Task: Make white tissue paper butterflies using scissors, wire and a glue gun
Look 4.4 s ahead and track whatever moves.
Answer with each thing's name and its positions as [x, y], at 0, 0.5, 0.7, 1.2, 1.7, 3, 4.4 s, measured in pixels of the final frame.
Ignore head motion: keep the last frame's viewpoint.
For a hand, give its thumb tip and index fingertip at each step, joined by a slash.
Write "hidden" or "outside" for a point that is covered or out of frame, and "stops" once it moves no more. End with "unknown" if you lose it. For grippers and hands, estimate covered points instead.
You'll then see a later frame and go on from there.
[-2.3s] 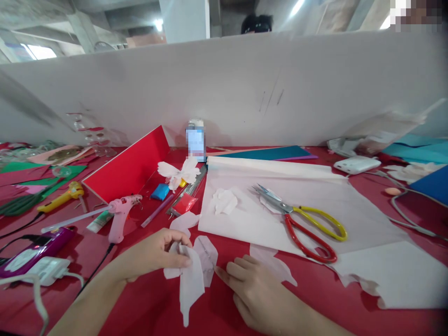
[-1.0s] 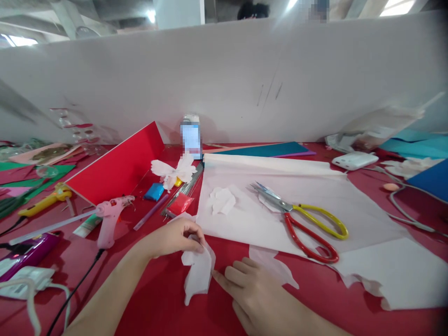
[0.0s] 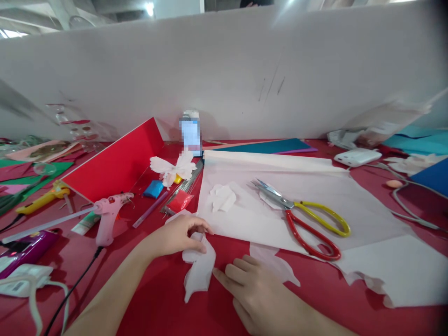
left hand: [208, 252]/[211, 236] [208, 248]/[212, 236] [208, 247]/[210, 236] [206, 248]/[209, 236] [202, 224]/[202, 221] [206, 236]/[202, 241] [209, 236]/[206, 238]

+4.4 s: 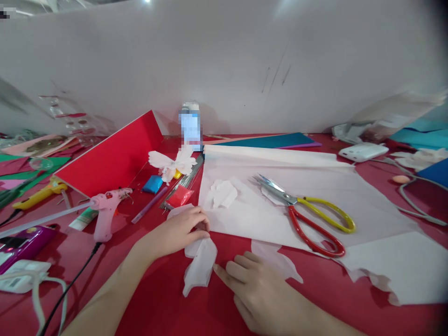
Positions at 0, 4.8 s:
left hand: [210, 232]/[206, 234] [166, 294]/[188, 279]
right hand: [236, 287]/[213, 270] [230, 280]/[211, 267]

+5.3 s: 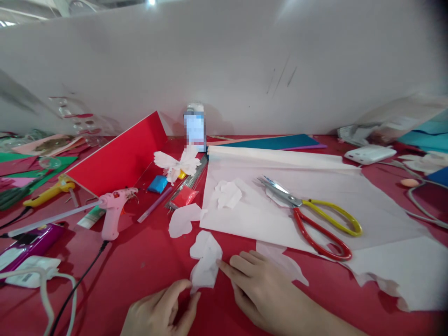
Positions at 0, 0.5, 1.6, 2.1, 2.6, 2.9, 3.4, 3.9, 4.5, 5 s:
white tissue paper butterfly wing: [206, 260] [206, 261] [206, 260] [206, 259] [206, 259] [206, 260] [209, 261] [209, 272] [222, 234] [223, 232]
left hand: [192, 293]/[187, 289] [176, 292]/[186, 285] [176, 294]/[193, 284] unknown
right hand: [236, 282]/[214, 264] [236, 284]/[215, 266] [236, 285]/[216, 267] [236, 284]/[214, 265] [236, 284]/[214, 264] [236, 284]/[215, 264] [234, 274]/[234, 269] [233, 265]/[230, 272] [246, 228]/[244, 235] [235, 230]/[233, 235]

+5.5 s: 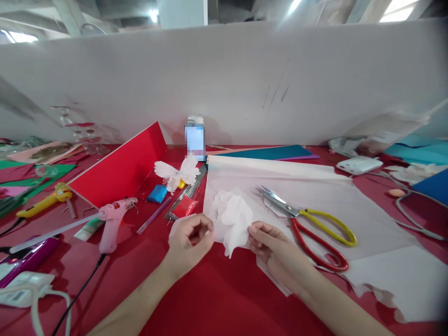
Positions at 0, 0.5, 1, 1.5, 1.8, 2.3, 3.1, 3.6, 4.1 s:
white tissue paper butterfly wing: [231, 230] [239, 216] [240, 217] [239, 218] [238, 217] [238, 217] [234, 222] stops
left hand: [212, 230]/[208, 234] [224, 234]/[221, 240] [226, 234]/[224, 238] [225, 233]/[224, 237] [223, 233]/[223, 237] [222, 231]/[220, 235] [218, 223]/[215, 231] [221, 224]/[218, 235] [221, 229]/[217, 236]

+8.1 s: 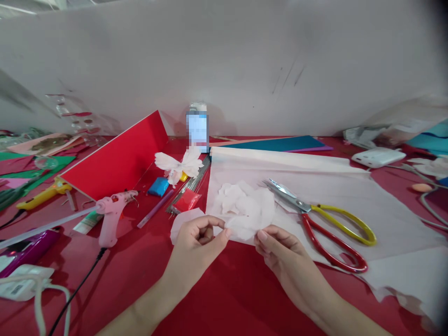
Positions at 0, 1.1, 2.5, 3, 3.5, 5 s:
white tissue paper butterfly wing: [248, 217] [241, 219] [234, 248] [242, 247] [239, 251] [251, 262]
left hand: [230, 230]/[225, 234] [232, 227]/[230, 230] [239, 248]/[240, 249] [231, 231]/[224, 235] [231, 231]/[227, 241] [241, 240]/[242, 252]
right hand: [259, 231]/[261, 238] [256, 231]/[256, 241] [264, 249]/[252, 249] [262, 244]/[262, 256] [255, 241]/[261, 254] [250, 244]/[259, 256]

